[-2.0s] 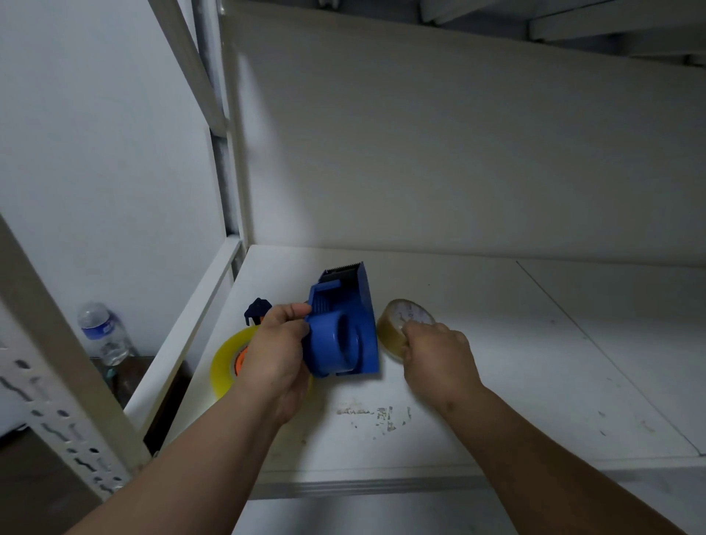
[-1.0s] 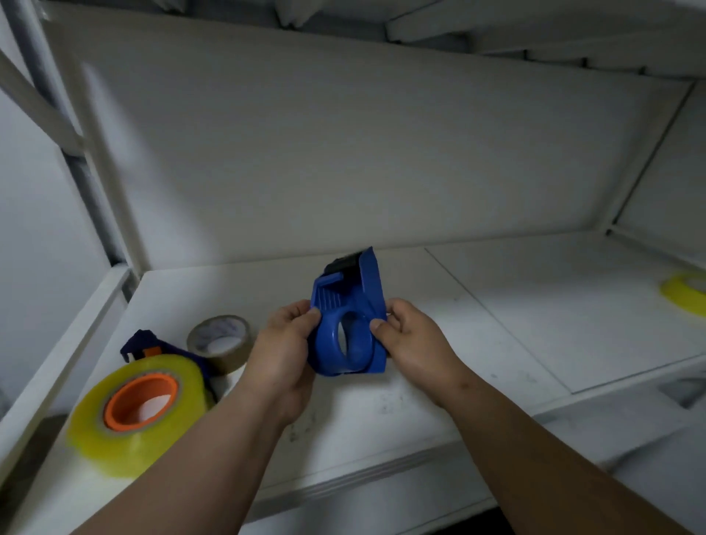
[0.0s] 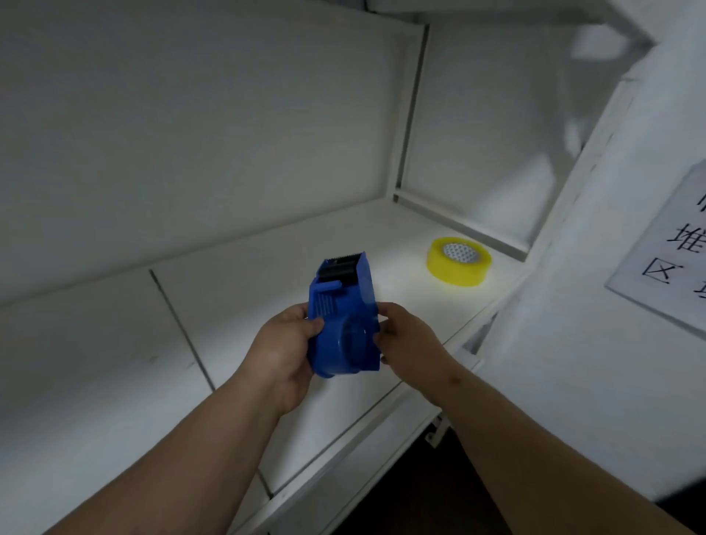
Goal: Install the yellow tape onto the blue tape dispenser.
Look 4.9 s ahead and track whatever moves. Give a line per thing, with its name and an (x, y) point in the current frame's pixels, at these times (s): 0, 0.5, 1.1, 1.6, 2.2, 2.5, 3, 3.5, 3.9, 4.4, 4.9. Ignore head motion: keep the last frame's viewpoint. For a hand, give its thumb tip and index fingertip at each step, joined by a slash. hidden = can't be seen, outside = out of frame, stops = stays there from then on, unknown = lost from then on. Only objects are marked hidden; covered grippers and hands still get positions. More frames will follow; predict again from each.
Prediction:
blue tape dispenser: (343, 317) (391, 272) (380, 257) (378, 249) (430, 255) (415, 258) (303, 291) (240, 289) (279, 291) (186, 375) outside
yellow tape roll with white core: (459, 261) (459, 261) (455, 257) (436, 241) (451, 248) (431, 251) (343, 281) (300, 309) (330, 321) (246, 366) (12, 534)
left hand: (320, 323)/(331, 311) (379, 277)/(381, 267) (369, 260)/(369, 251) (371, 245)/(340, 238) (436, 237)/(436, 250) (424, 234)/(427, 250) (310, 249)/(324, 277) (314, 313)/(298, 305) (359, 333)/(336, 319) (218, 355)/(236, 361) outside
right hand: (382, 334)/(366, 308) (461, 281)/(449, 278) (443, 267)/(444, 259) (444, 236)/(438, 237) (473, 248)/(449, 243) (448, 240)/(426, 239) (379, 316)/(352, 286) (316, 296)/(287, 296) (329, 272)/(301, 294) (265, 388)/(240, 361) outside

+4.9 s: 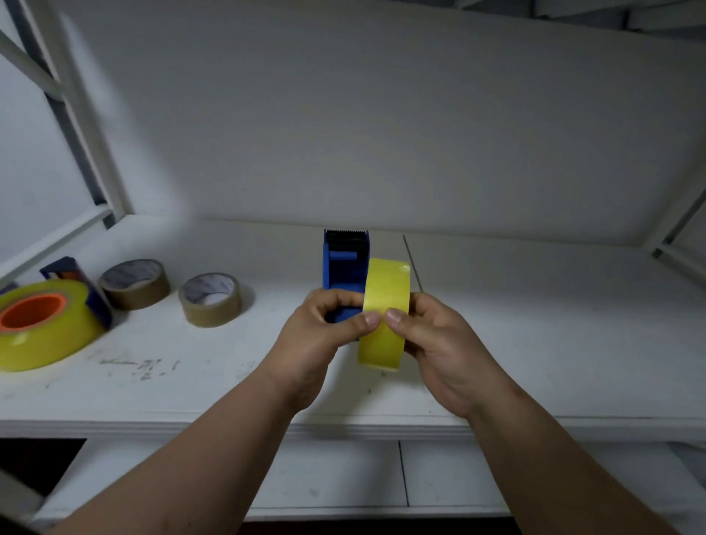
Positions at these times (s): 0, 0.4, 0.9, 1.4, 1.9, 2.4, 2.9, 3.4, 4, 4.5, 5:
blue tape dispenser: (345, 276) (304, 283) (267, 286) (196, 263) (161, 257) (163, 227) (136, 236) (60, 238) (39, 270) (56, 273) (69, 267)
yellow tape roll with white core: (385, 314) (352, 296) (305, 295) (206, 279) (157, 277) (161, 277) (142, 294) (33, 296) (13, 336) (52, 339) (62, 330)
left hand: (376, 313)/(374, 302) (287, 287)/(289, 274) (250, 291)/(266, 281) (179, 258)/(195, 246) (140, 256)/(159, 243) (151, 252)/(168, 235) (140, 284)/(147, 251) (46, 278)/(70, 253) (28, 299)/(47, 284) (50, 307)/(63, 288) (41, 281)/(80, 288)
right hand: (389, 310)/(378, 298) (353, 296)/(348, 283) (305, 308)/(299, 288) (199, 286)/(210, 273) (142, 287)/(167, 270) (153, 279)/(159, 264) (126, 293)/(152, 287) (12, 298)/(37, 299) outside/(49, 333) (77, 290)/(79, 285) (98, 273)/(93, 278)

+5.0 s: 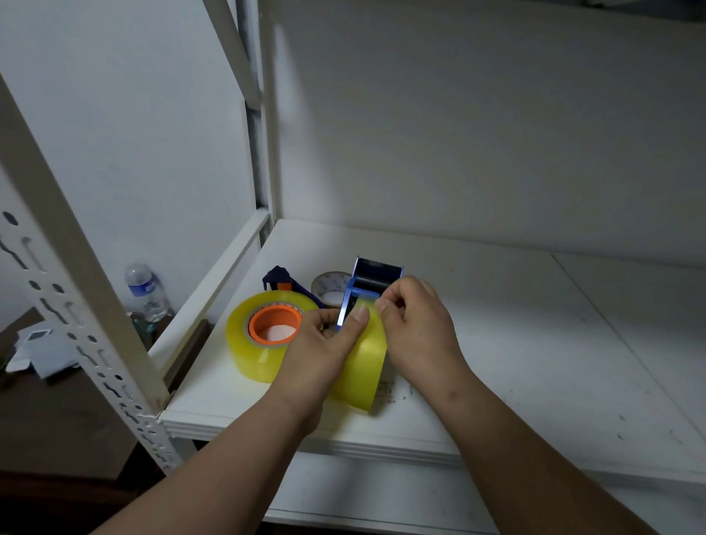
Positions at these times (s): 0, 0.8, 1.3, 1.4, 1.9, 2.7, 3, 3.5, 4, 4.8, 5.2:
blue tape dispenser: (366, 292) (364, 286) (361, 285) (361, 284) (354, 288) (345, 289) (346, 288) (349, 286) stops
left hand: (371, 311)/(352, 310) (373, 320)/(357, 303) (372, 308)/(347, 312) (370, 306)/(351, 311) (339, 308)/(357, 310) (372, 323)/(341, 291) (367, 318)/(346, 292) (362, 318)/(346, 292) (364, 313)/(347, 291) (359, 309)/(356, 290) (366, 305)/(354, 298)
right hand: (382, 298)/(383, 304) (378, 285)/(389, 298) (382, 281)/(391, 294) (381, 279)/(392, 294) (375, 283)/(371, 291) (375, 278)/(381, 289) (373, 275)/(377, 286) (376, 275)/(379, 289) (375, 277)/(384, 290) (385, 268)/(398, 283) (380, 267)/(396, 280)

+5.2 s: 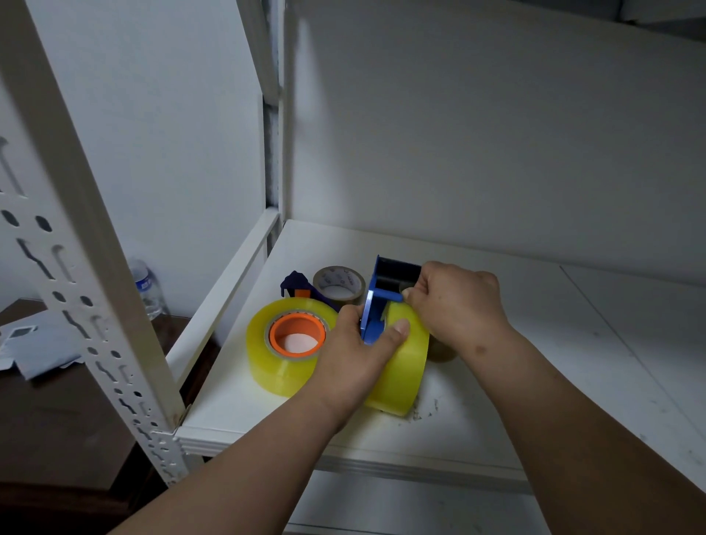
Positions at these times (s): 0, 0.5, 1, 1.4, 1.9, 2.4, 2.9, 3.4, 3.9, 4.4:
blue tape dispenser: (385, 296) (387, 292) (392, 293) (393, 292) (397, 293) (407, 299) (405, 299) (410, 308) (407, 325) (404, 342)
yellow tape roll with white core: (398, 360) (395, 355) (397, 355) (397, 352) (400, 350) (399, 348) (400, 344) (399, 355) (396, 372) (393, 387)
left hand: (405, 321)/(385, 311) (399, 317)/(386, 310) (399, 312)/(388, 312) (397, 300)/(387, 310) (416, 335)/(403, 317) (416, 311)/(398, 318) (426, 347)/(395, 324) (424, 351)/(393, 326) (421, 375)/(401, 338) (422, 398)/(397, 347)
right hand: (410, 278)/(429, 294) (411, 277)/(426, 290) (416, 270)/(425, 280) (416, 265)/(421, 274) (423, 260)/(431, 274) (438, 226)/(448, 242) (431, 221)/(440, 238) (444, 206)/(457, 227) (444, 223)/(453, 240) (427, 239)/(433, 255)

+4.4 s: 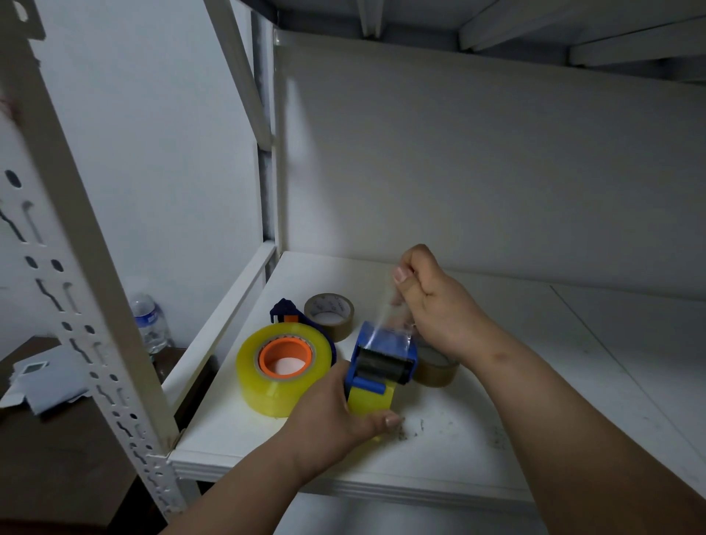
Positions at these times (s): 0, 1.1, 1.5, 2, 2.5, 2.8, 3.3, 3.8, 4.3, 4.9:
blue tape dispenser: (382, 362) (381, 371) (380, 382) (381, 385) (382, 380) (382, 378) (382, 375) (380, 371) stops
yellow tape roll with white core: (370, 404) (367, 416) (365, 431) (366, 434) (367, 428) (366, 425) (368, 421) (368, 417) (370, 410) (369, 411)
left hand: (398, 415)/(377, 366) (396, 433)/(377, 378) (396, 447)/(376, 388) (397, 451)/(375, 389) (398, 446)/(377, 382) (396, 443)/(377, 386) (397, 439)/(378, 381) (400, 435)/(382, 378) (400, 428)/(379, 370) (397, 429)/(381, 373)
right hand: (394, 264)/(400, 278) (376, 324)/(384, 330) (356, 367)/(356, 322) (374, 329)/(370, 334) (382, 347)/(372, 331) (364, 343)/(365, 335) (370, 325)/(368, 332) (374, 318)/(368, 331) (373, 323)/(370, 330) (390, 327)/(376, 325)

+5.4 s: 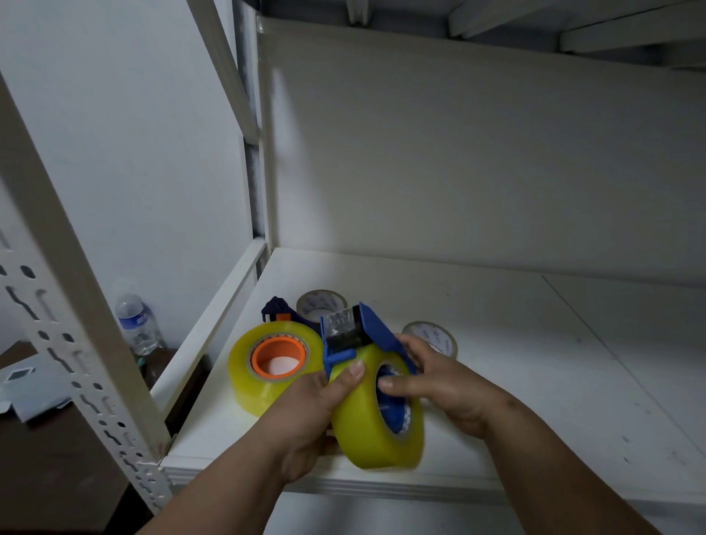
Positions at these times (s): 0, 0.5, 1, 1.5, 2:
blue tape dispenser: (362, 339) (379, 350) (409, 336) (404, 314) (399, 303)
yellow tape roll with white core: (377, 406) (390, 408) (405, 386) (400, 356) (392, 343)
left hand: (367, 364)/(375, 375) (370, 378)/(365, 379) (404, 413)/(387, 352) (385, 375)/(378, 328) (381, 375)/(373, 320)
right hand: (376, 382)/(375, 341) (397, 384)/(410, 366) (420, 363)/(436, 344) (413, 342)/(430, 310) (379, 371)/(396, 325)

